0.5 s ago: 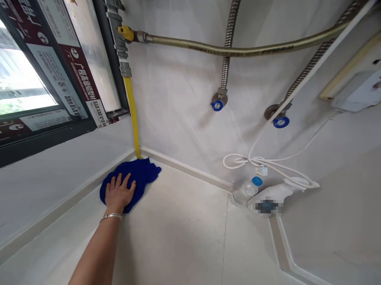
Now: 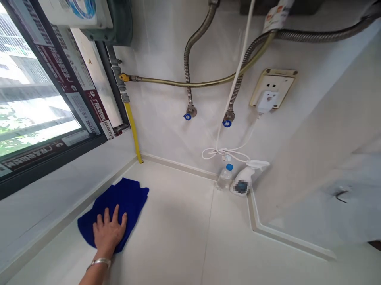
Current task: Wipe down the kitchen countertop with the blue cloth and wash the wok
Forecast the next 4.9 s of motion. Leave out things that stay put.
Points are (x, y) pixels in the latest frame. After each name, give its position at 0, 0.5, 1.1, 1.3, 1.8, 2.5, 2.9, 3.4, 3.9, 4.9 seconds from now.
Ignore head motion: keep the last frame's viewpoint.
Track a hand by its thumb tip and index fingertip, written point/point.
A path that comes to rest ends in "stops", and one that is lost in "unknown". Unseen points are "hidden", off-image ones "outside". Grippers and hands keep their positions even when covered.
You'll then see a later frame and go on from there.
blue cloth: (116, 211) (169, 281) outside outside outside outside outside outside outside (171, 267)
left hand: (124, 214)/(116, 207) outside/(174, 267) outside outside outside outside outside outside outside unknown

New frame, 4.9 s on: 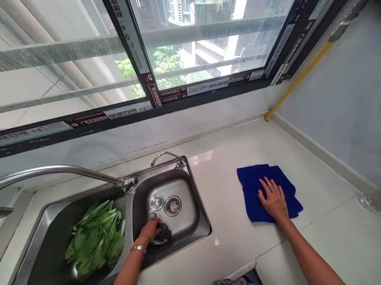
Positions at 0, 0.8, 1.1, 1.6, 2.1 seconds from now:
steel wool scourer: (164, 233) (156, 173) (160, 164) (166, 150) (166, 150)
left hand: (157, 231)/(160, 224) (151, 180)/(148, 181) unknown

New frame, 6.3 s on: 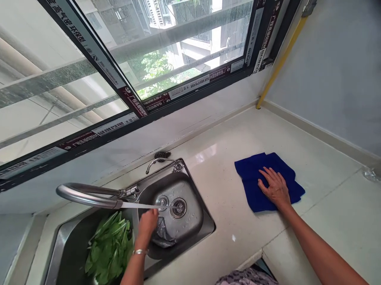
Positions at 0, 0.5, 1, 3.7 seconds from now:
large gooseneck faucet: (82, 194) (82, 194) (91, 182) hidden
left hand: (162, 209)/(157, 213) (122, 220)/(134, 210) (123, 184)/(126, 180) unknown

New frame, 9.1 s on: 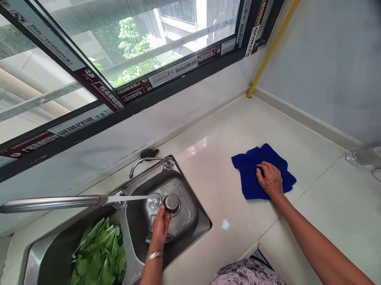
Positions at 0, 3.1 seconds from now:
blue cloth: (263, 171) (230, 173)
right hand: (257, 170)/(256, 166) (198, 187)/(201, 185)

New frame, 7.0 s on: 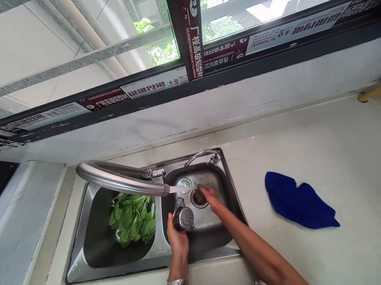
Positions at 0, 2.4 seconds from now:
steel wool scourer: (199, 192) (193, 203)
left hand: (171, 213)/(175, 212) (189, 230)/(188, 223)
right hand: (199, 187)/(201, 191) (189, 204)/(190, 199)

